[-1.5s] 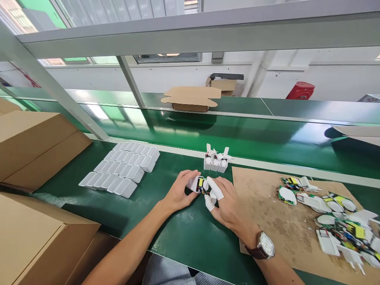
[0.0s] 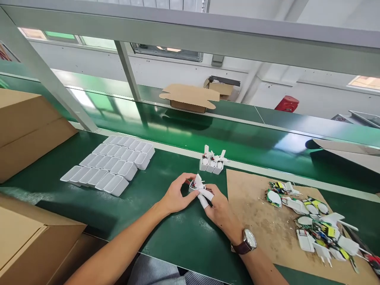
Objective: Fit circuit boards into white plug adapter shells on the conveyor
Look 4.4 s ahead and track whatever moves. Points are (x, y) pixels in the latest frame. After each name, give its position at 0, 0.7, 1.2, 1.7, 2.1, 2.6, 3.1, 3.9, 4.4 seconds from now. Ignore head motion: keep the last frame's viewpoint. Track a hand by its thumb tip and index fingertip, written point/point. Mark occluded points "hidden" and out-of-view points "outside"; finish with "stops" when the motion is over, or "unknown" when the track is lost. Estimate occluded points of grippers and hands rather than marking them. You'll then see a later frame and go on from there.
white adapter shell: (195, 187) (191, 186) (192, 188) (198, 190) (200, 192) (196, 185) (191, 159) (196, 151) hidden
bunch of assembled white adapters: (211, 163) (211, 163) (211, 163) (211, 163) (211, 163) (211, 163) (211, 163) (207, 161) (201, 154)
left hand: (197, 190)/(196, 177) (189, 179)/(192, 173) (187, 178)/(191, 175) (195, 190)/(191, 169) (204, 200)/(201, 180) (195, 190)/(195, 177) (195, 166)/(191, 154) (206, 168)/(188, 145) (204, 161)/(189, 142)
right hand: (204, 195)/(196, 188) (202, 193)/(194, 181) (200, 194)/(194, 185) (201, 190)/(196, 183) (202, 188)/(196, 188) (204, 190)/(200, 179) (221, 174)/(225, 161) (213, 184)/(210, 171) (216, 180)/(219, 166)

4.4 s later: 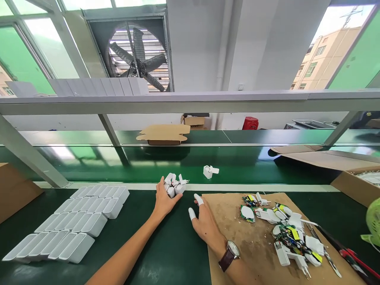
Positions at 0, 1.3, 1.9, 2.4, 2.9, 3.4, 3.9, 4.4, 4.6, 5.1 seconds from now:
bunch of assembled white adapters: (175, 185) (169, 191) (163, 202) (174, 207) (179, 203) (176, 162) (100, 172) stops
white adapter shell: (112, 208) (112, 208) (112, 208) (112, 208) (112, 208) (112, 208) (112, 208) (121, 205) (168, 207) (177, 214)
left hand: (179, 192)/(163, 176) (181, 200)/(170, 178) (175, 204)/(169, 179) (186, 216)/(168, 181) (182, 207)/(170, 179) (180, 168)/(164, 157) (165, 187)/(160, 174) (125, 209)/(128, 210) (163, 209)/(164, 212) (174, 219)/(178, 217)
right hand: (191, 210)/(192, 194) (191, 192)/(186, 182) (187, 215)/(180, 196) (184, 216)/(180, 198) (197, 207)/(185, 198) (197, 204)/(184, 194) (193, 200)/(184, 195) (193, 202)/(185, 199) (192, 205)/(184, 199) (241, 213)/(238, 207)

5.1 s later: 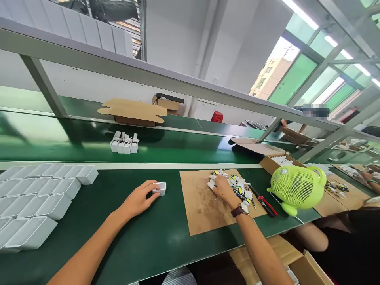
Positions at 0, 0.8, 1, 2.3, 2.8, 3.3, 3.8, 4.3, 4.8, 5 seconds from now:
white adapter shell: (159, 188) (152, 186) (151, 187) (148, 184) (151, 186) (152, 186) (153, 186) (154, 189) (156, 188) (152, 187)
circuit board with plug cap: (212, 183) (174, 200) (172, 199) (166, 190) (160, 186) (161, 185) (161, 185) (161, 187) hidden hidden
left hand: (158, 192)/(160, 191) (151, 190)/(153, 187) (153, 192)/(153, 176) (152, 191)/(147, 173) (153, 191)/(152, 172) (153, 191)/(154, 172) (154, 191)/(156, 173) (158, 196)/(159, 175) (158, 192)/(157, 175) (158, 192)/(148, 169)
right hand: (210, 183)/(208, 179) (170, 179)/(169, 182) (170, 202)/(172, 192) (173, 195)/(166, 183) (168, 193)/(163, 177) (168, 193)/(163, 177) (169, 193)/(163, 178) (165, 195)/(161, 179) (164, 194)/(156, 187) (162, 193)/(154, 185)

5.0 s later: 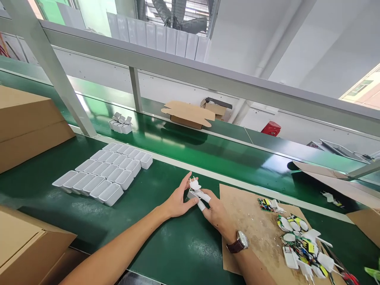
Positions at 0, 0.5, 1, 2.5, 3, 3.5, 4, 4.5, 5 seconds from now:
white adapter shell: (194, 192) (197, 194) (196, 195) (197, 194) (207, 181) (213, 184) stops
white adapter shell: (146, 162) (146, 162) (146, 162) (146, 162) (146, 162) (143, 156) (188, 188) stops
circuit board with plug cap: (267, 204) (267, 204) (267, 204) (267, 204) (267, 204) (267, 204) (267, 204) (268, 201) (234, 205)
left hand: (197, 199)/(191, 172) (201, 203)/(194, 174) (193, 187)/(195, 185) (201, 201)/(200, 182) (210, 188)/(207, 173) (163, 161)/(162, 154) (185, 185)/(186, 188) (192, 194)/(187, 190) (190, 194)/(189, 182)
right hand: (200, 201)/(195, 190) (203, 202)/(197, 194) (201, 202)/(195, 191) (203, 194)/(198, 189) (201, 208)/(196, 211) (200, 210)/(198, 217) (216, 194)/(214, 196) (260, 207)/(259, 199) (241, 216)/(229, 192)

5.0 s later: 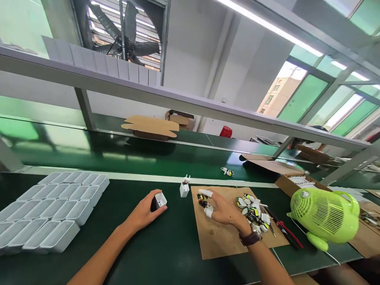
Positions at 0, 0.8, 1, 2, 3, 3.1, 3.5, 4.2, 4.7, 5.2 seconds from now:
white adapter shell: (160, 200) (157, 199) (160, 199) (161, 206) (161, 205) (161, 204) (162, 204) (168, 206) stops
circuit board with plug cap: (203, 201) (172, 202) (171, 200) (170, 203) (169, 203) (169, 203) (169, 203) (170, 208) hidden hidden
left hand: (163, 205)/(162, 194) (158, 207)/(155, 186) (157, 210)/(159, 185) (162, 212)/(165, 195) (161, 210)/(167, 192) (160, 210)/(168, 192) (161, 210)/(168, 191) (164, 211)/(170, 194) (165, 202)/(168, 195) (167, 208)/(158, 183)
right hand: (209, 208)/(197, 191) (179, 207)/(172, 194) (179, 207)/(175, 193) (177, 212)/(174, 196) (176, 210)/(172, 194) (176, 210)/(172, 194) (176, 210)/(171, 195) (172, 213)/(172, 198) (172, 212)/(165, 202) (175, 211)/(166, 202)

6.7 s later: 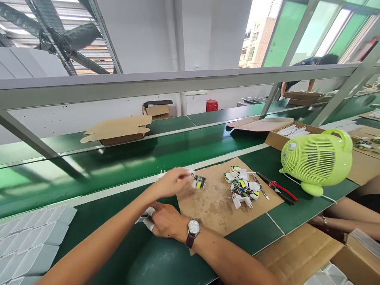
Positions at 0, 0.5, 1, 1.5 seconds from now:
circuit board with plug cap: (198, 181) (197, 190) stops
left hand: (191, 178)/(193, 179) (130, 196)/(132, 183) (142, 214)/(133, 194) (151, 224)/(134, 196)
right hand: (146, 221)/(144, 215) (150, 217)/(143, 212) stops

